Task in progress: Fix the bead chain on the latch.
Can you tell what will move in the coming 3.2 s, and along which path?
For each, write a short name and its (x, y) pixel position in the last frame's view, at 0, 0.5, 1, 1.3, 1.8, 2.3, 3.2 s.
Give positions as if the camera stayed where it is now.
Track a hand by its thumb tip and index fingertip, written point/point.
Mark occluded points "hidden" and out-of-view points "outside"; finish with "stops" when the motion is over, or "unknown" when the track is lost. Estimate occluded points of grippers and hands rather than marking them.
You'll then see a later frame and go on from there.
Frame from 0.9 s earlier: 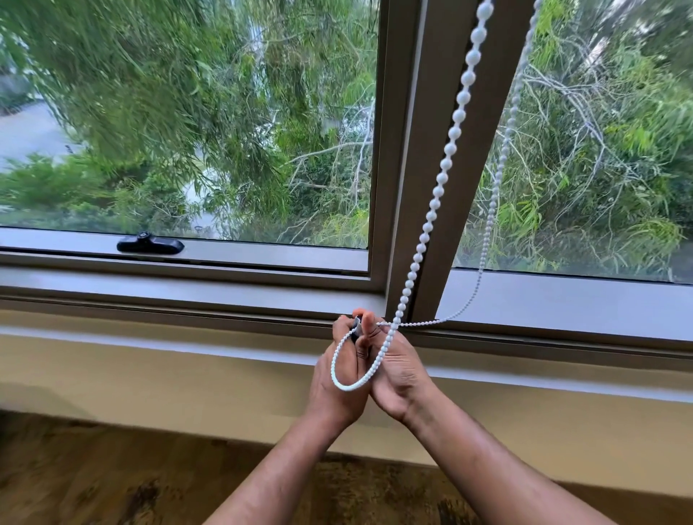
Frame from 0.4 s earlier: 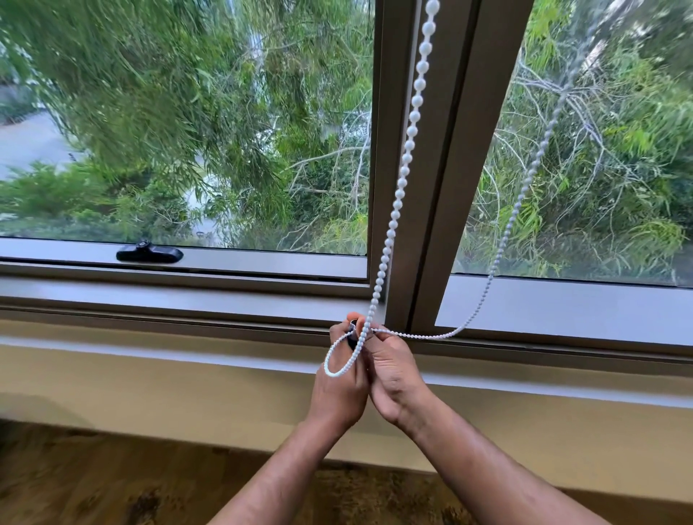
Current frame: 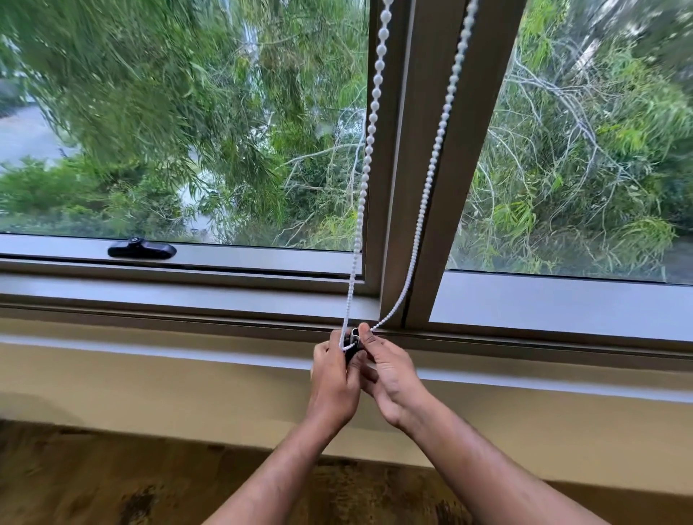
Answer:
white bead chain with black weight: (360, 222) (393, 205) (391, 203) (394, 201) (401, 198) (407, 199) (458, 212)
left hand: (359, 353)/(359, 339) (372, 368)/(374, 353) (368, 345)/(372, 354) (370, 343)/(375, 352) (373, 340)/(377, 350) (374, 340)/(376, 351) (367, 337)/(367, 344)
right hand: (359, 327)/(348, 339) (369, 347)/(366, 356) (375, 346)/(369, 352) (377, 345)/(371, 352) (380, 342)/(374, 349) (381, 343)/(375, 350) (400, 344)/(392, 346)

